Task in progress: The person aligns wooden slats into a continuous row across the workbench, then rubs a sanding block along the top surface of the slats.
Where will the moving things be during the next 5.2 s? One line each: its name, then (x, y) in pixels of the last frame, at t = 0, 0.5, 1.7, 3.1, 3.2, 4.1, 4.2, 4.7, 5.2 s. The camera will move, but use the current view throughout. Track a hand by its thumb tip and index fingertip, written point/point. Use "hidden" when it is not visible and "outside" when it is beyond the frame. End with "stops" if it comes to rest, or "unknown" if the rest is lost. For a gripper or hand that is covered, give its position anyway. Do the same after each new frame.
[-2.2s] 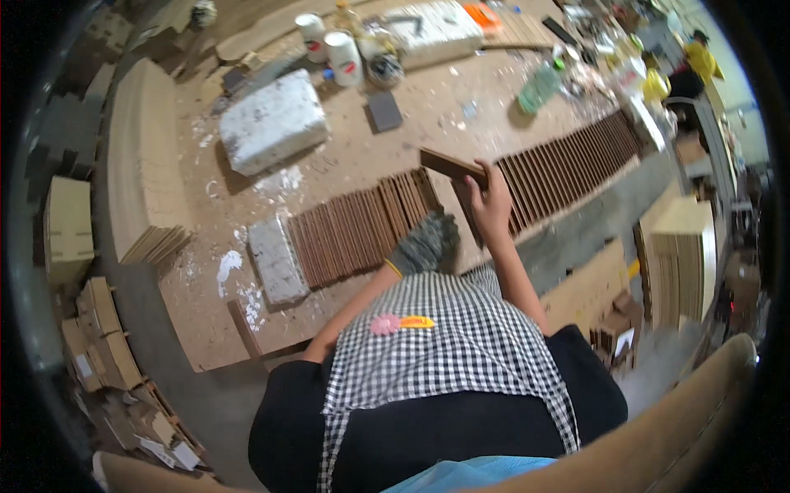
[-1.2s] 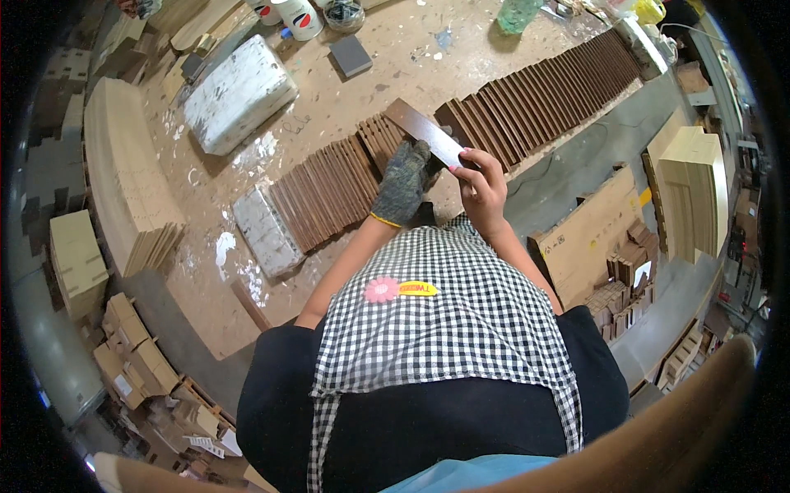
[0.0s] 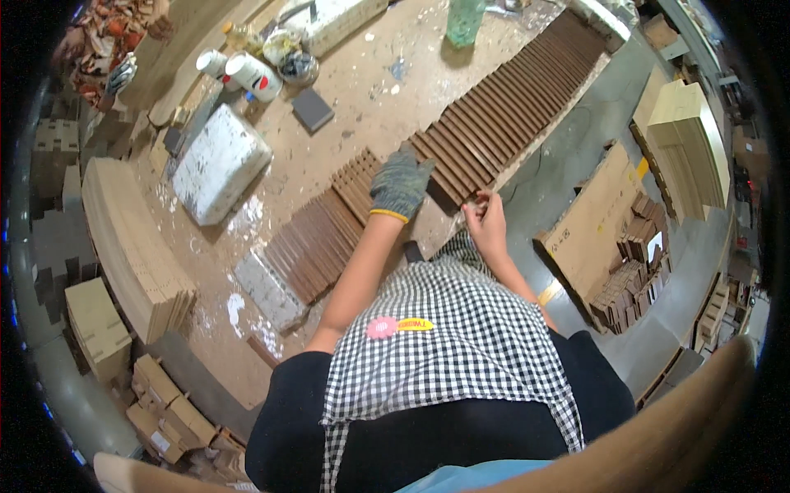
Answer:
batch of brown wooden slats: (327, 232) (327, 232) (343, 247) (348, 236) (350, 235) (349, 227) (352, 229) (369, 233) (363, 228)
left hand: (432, 158)/(403, 144) (430, 130)/(430, 115) (397, 192)/(387, 170) (329, 258)/(291, 253) (338, 262)/(301, 254) (331, 282)/(303, 283) (335, 292)/(308, 292) (328, 312)/(313, 306) (332, 311)/(311, 298)
right hand: (465, 205)/(479, 192) (454, 188)/(487, 168) (422, 247)/(428, 211) (467, 190)/(483, 165) (486, 183)/(503, 161) (485, 185)/(493, 165) (488, 193)/(496, 174) (399, 253)/(392, 233) (381, 259)/(375, 242)

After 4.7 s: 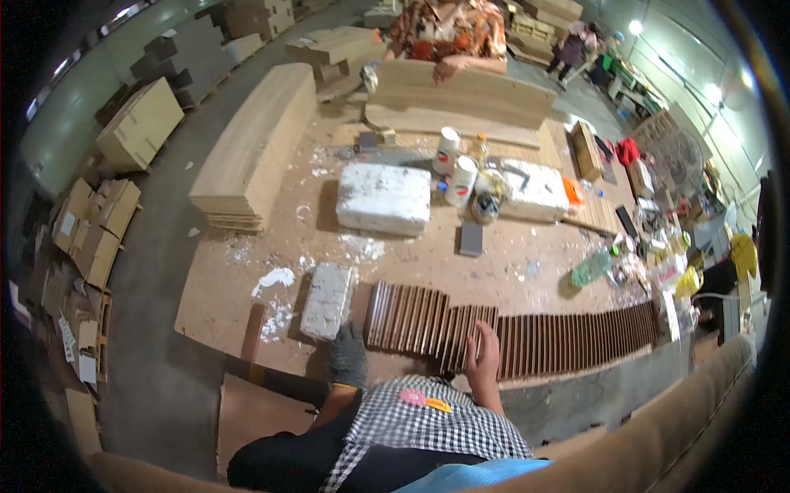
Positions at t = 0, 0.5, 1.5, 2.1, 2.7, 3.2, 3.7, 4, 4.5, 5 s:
batch of brown wooden slats: (430, 325) (428, 320) (435, 314) (421, 309) (423, 310) (419, 312) (417, 311) (430, 310) (424, 304) (435, 310)
left hand: (358, 343)/(354, 328) (359, 344)/(355, 323) (386, 297)/(396, 280) (342, 265)/(340, 255) (356, 328)/(342, 309) (353, 326)/(340, 311) (359, 313)/(357, 304) (409, 269)/(410, 257) (481, 278)/(479, 269) (487, 296)/(486, 282)
right hand: (472, 340)/(480, 325) (460, 334)/(461, 324) (490, 347)/(490, 353) (476, 360)/(480, 363) (454, 373)/(459, 363) (451, 375)/(456, 364) (447, 373)/(455, 367) (448, 366)/(460, 371) (464, 334)/(475, 333) (472, 353)/(480, 349)

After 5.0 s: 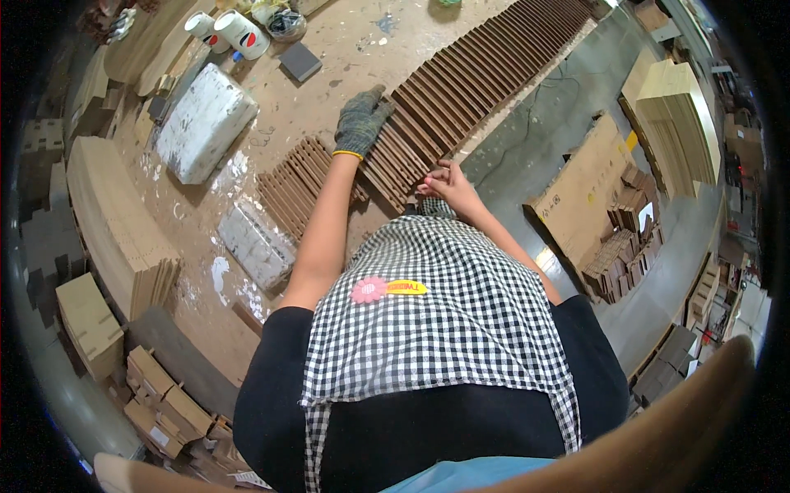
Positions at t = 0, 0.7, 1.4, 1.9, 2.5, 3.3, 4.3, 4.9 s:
batch of brown wooden slats: (352, 166) (344, 171) (336, 185) (336, 187) (334, 192) (337, 185) (339, 189) (345, 188)
left hand: (393, 107)/(382, 90) (380, 107)/(370, 84) (408, 209)/(405, 169) (323, 156)/(315, 136) (328, 162)/(315, 145) (272, 168)/(270, 157) (283, 180)/(284, 170) (292, 191)/(296, 182)
right hand: (429, 178)/(438, 162) (456, 153)/(466, 153) (408, 219)/(414, 212) (381, 233)/(365, 230) (390, 209)/(360, 208) (356, 234)/(329, 239) (330, 265)/(311, 271) (331, 262)/(312, 265)

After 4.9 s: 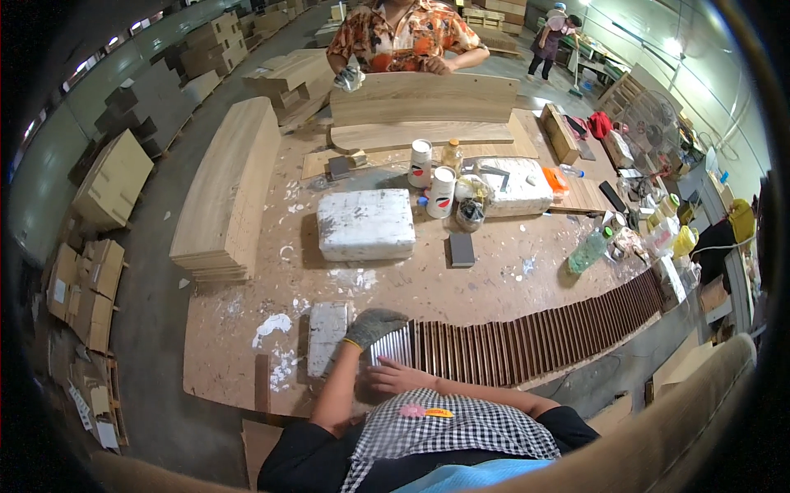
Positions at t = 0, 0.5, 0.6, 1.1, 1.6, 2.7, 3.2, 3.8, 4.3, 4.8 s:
left hand: (404, 325)/(404, 321) (403, 322)/(406, 308) (401, 324)/(402, 309) (417, 325)/(409, 301) (443, 339)/(436, 311) unknown
right hand: (388, 391)/(372, 383) (396, 386)/(377, 377) (409, 376)/(396, 357) (422, 358)/(430, 324) (450, 345)/(461, 316) (591, 312)/(608, 314) (563, 279)/(579, 276) (476, 338)/(486, 316) (477, 343)/(487, 321) (478, 343)/(486, 322)

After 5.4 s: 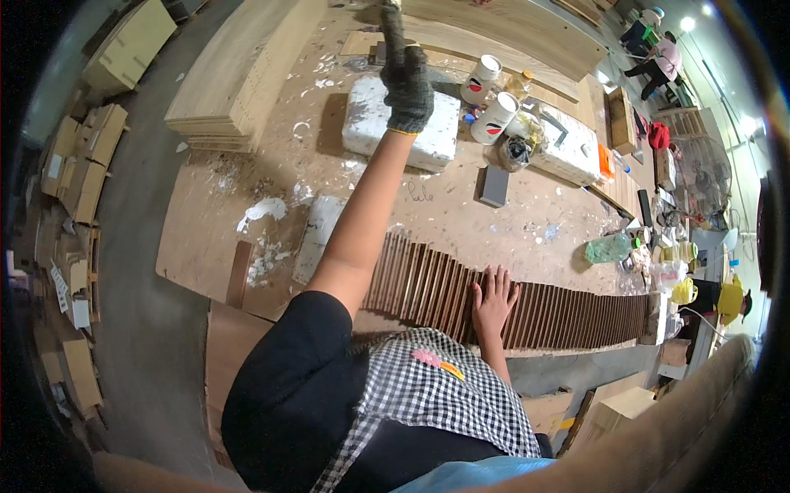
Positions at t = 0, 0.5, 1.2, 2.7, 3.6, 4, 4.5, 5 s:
left hand: (416, 46)/(395, 21) (435, 105)/(415, 82) (532, 69)/(506, 10) unknown
right hand: (476, 286)/(491, 267) (477, 286)/(493, 268) (475, 281)/(489, 264) (472, 287)/(488, 271) (370, 321)/(366, 289) (364, 308)/(348, 300) (368, 319)/(356, 313) (393, 322)/(366, 318)

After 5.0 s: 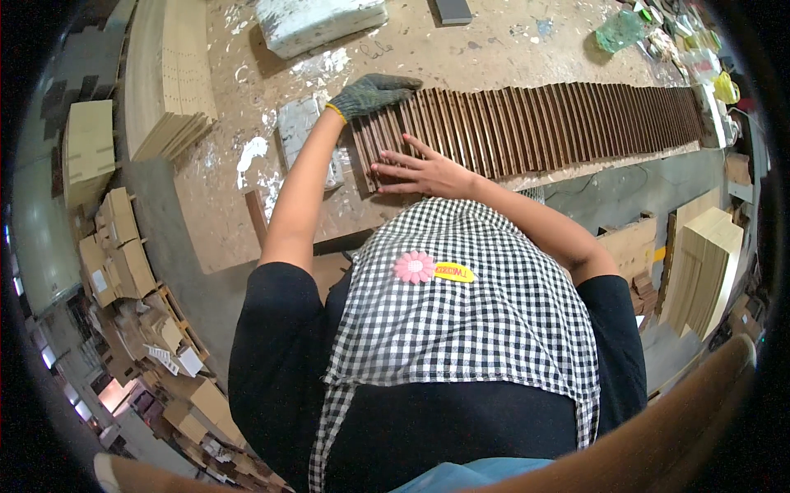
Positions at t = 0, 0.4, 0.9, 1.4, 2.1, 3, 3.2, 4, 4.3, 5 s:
batch of brown wooden slats: (432, 136) (436, 138) (448, 137) (445, 122) stops
small gray sanding block: hidden hidden hidden hidden hidden (681, 83) (672, 69) (703, 142) (705, 112) (712, 147)
left hand: (411, 93)/(415, 87) (434, 103)/(434, 96) (475, 88)/(478, 82) (481, 81)/(473, 55) (436, 135)/(407, 96) (623, 161)/(630, 123) (635, 161)/(635, 125) (687, 113)/(687, 92) (694, 108)/(686, 84) (696, 107)/(688, 80)
right hand: (415, 186)/(378, 192) (422, 189)/(388, 192) (478, 169)/(451, 152) (525, 166)/(524, 138) (573, 180)/(579, 166) (680, 82)/(682, 74) (671, 73)/(673, 63) (705, 145)/(704, 141) (704, 114)/(707, 110) (711, 152)/(716, 150)

